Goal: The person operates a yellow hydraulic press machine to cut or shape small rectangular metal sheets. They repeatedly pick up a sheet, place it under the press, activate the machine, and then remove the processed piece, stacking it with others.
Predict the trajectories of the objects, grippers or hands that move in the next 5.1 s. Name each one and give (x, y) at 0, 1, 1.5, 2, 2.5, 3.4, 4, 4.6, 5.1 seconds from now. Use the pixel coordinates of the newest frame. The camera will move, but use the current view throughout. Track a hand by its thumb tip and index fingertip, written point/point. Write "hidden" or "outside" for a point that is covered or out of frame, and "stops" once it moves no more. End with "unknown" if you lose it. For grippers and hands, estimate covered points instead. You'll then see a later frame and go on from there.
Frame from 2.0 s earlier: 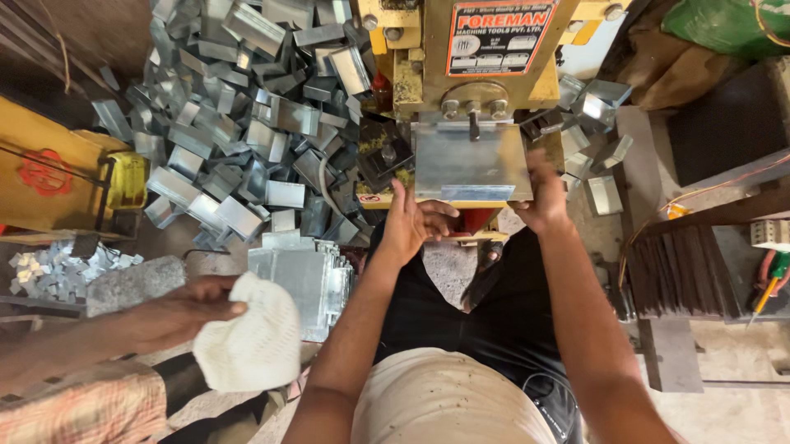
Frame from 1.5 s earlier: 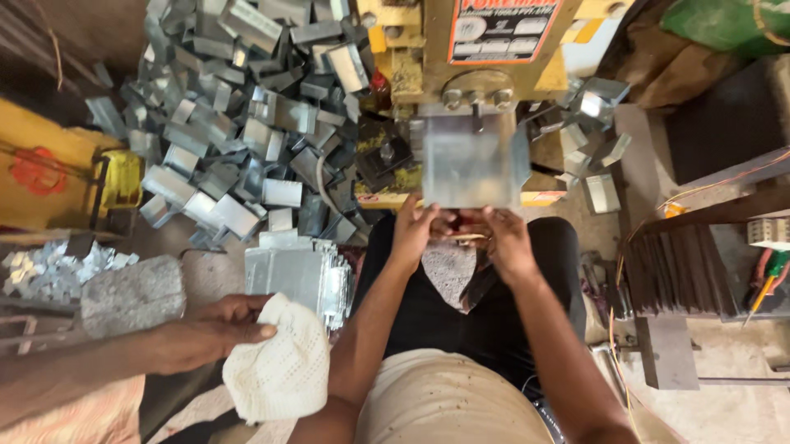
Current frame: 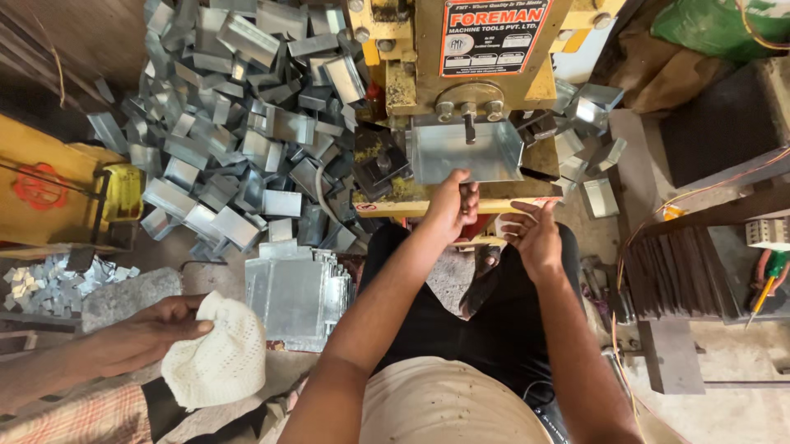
galvanized metal sheet with bent edges: (465, 152) (484, 194) (477, 166) (466, 157) (462, 155) (468, 154) (493, 222) (599, 92) (599, 92)
left hand: (469, 171)/(473, 190) (6, 178)/(4, 186) (352, 205)/(346, 182) (426, 194)/(417, 178) (416, 188)/(412, 174) (437, 192)/(410, 157) (372, 259)/(363, 245) (291, 293)/(246, 292) (346, 302)/(329, 268)
right hand: (554, 205)/(514, 206) (525, 213)/(533, 181) (508, 191)/(527, 163) (484, 191)/(509, 150) (481, 188)/(509, 148) (479, 183)/(507, 145) (555, 224)/(550, 219) (405, 342)/(397, 333) (394, 326)/(379, 303)

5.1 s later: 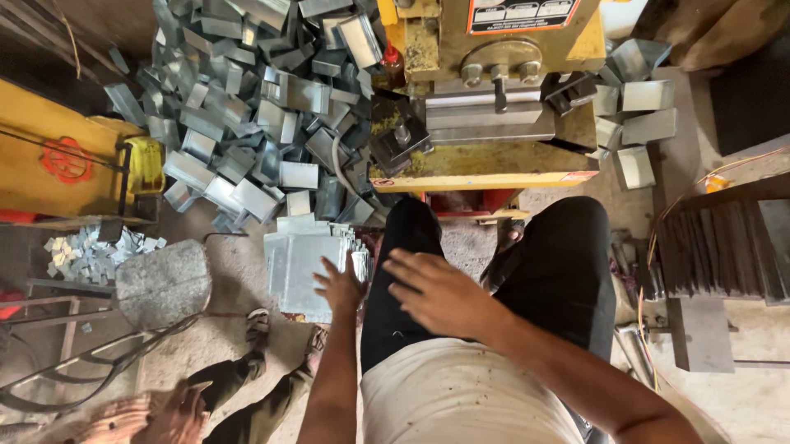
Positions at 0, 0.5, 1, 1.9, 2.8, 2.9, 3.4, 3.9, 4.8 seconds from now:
galvanized metal sheet with notched tabs: (306, 271) (306, 271) (306, 277) (489, 184) (485, 159) (484, 158) (487, 154) (499, 172) (490, 151)
left hand: (363, 281)/(346, 247) (361, 284)/(350, 264) (313, 300)/(296, 313) (445, 202)/(443, 204) (420, 180)/(429, 176) (415, 180)/(428, 177) (406, 185)/(447, 175) (476, 205)/(480, 190) (430, 180)/(442, 184)
right hand: (410, 312)/(395, 288) (462, 280)/(457, 260) (479, 270)/(475, 251) (525, 218)/(534, 192) (563, 171)/(549, 172) (568, 170)/(547, 168) (550, 159)/(538, 150) (592, 246)/(564, 249) (583, 175)/(542, 177)

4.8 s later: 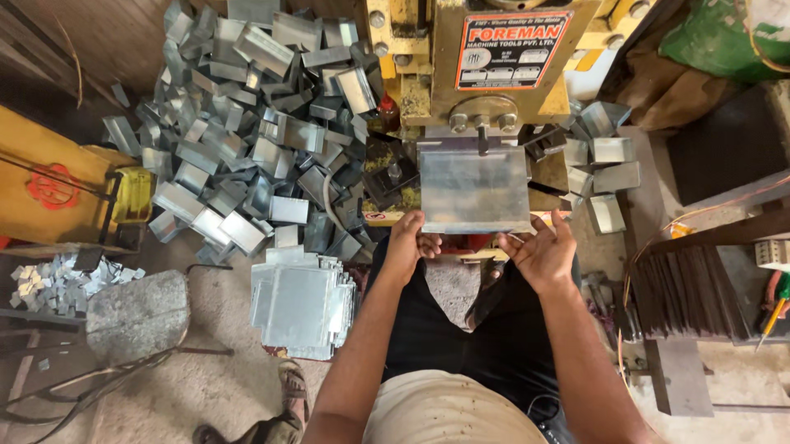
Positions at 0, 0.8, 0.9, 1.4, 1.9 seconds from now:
galvanized metal sheet with notched tabs: (474, 186) (484, 180) (499, 187) (465, 184) (469, 176)
left hand: (419, 212)/(430, 216) (422, 211)/(450, 211) (439, 219)/(455, 211) (436, 220)/(431, 208) (432, 214)/(430, 201)
right hand: (557, 210)/(521, 211) (537, 192)/(532, 183) (526, 213)/(531, 196) (478, 232)/(463, 235) (479, 218)/(470, 222)

